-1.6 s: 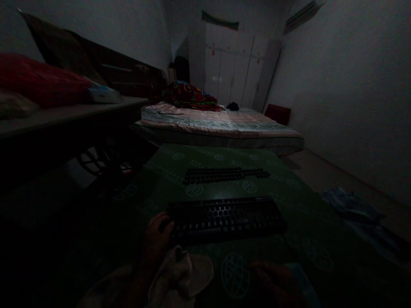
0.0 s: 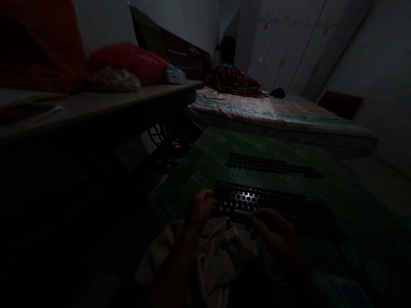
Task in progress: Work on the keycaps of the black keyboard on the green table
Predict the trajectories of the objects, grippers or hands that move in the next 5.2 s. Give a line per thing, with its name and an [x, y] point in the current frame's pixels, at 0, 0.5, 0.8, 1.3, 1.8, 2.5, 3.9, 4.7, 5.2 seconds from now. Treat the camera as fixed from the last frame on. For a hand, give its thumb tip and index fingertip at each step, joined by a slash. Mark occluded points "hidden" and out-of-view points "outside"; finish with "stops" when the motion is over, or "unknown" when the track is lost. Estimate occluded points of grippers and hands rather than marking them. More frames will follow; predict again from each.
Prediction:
thin metal keycap puller: [249, 217] [227, 197] [227, 194] [235, 187] hidden hidden hidden hidden hidden
left hand: [210, 199]/[215, 193] [215, 207]/[221, 201] [216, 208]/[221, 201] stops
right hand: [251, 219]/[251, 219] [226, 195]/[228, 197] [225, 195]/[226, 197] [223, 192]/[222, 194] [215, 195]/[217, 196] [210, 191]/[216, 197] [219, 185]/[222, 193] [211, 196]/[216, 201] [211, 197]/[215, 199]

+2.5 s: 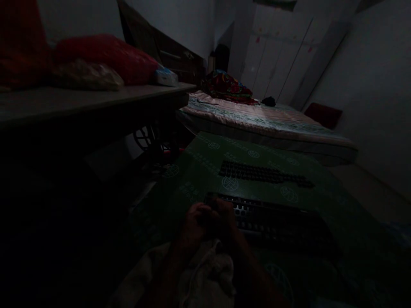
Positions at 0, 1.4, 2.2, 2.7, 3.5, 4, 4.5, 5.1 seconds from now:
thin metal keycap puller: hidden hidden hidden hidden hidden hidden [232, 196] [209, 204]
black keycap: hidden hidden hidden hidden hidden hidden [205, 217] [201, 208]
right hand: [202, 207]/[209, 214] [212, 201]/[215, 209] [203, 213]/[208, 219] [203, 214]/[207, 215] [209, 204]/[214, 215] [211, 204]/[212, 212] [219, 197]/[217, 206] [211, 213]/[204, 214]

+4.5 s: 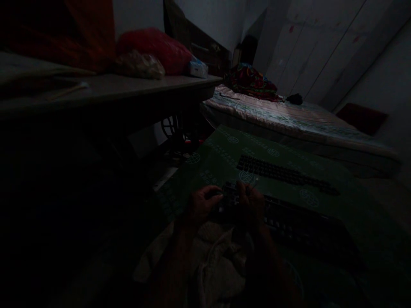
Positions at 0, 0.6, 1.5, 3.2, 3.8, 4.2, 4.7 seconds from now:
thin metal keycap puller: [250, 186] [227, 189] hidden hidden [274, 184] [248, 197] hidden
black keycap: [223, 200] [220, 192] [240, 172] stops
left hand: [222, 196]/[221, 192] [222, 196]/[222, 190] [219, 196]/[219, 192] [221, 196]/[219, 193] [231, 207]/[232, 201] [235, 215]/[238, 204] [236, 214]/[238, 205]
right hand: [238, 185]/[235, 193] [229, 198]/[222, 198] [242, 175]/[239, 174] [242, 175]/[240, 172] [271, 177]/[258, 187] [244, 194]/[242, 198] [239, 208]/[237, 207]

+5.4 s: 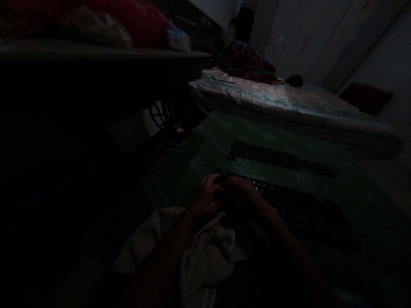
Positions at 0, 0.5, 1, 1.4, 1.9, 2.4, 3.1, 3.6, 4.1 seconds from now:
right hand: [222, 196]/[219, 196] [216, 190]/[215, 189] [216, 185]/[214, 184] [220, 187]/[219, 191] [218, 192]/[217, 191] [215, 193]/[214, 187] [220, 186]/[215, 185] [225, 182]/[220, 185] [229, 179]/[226, 184]

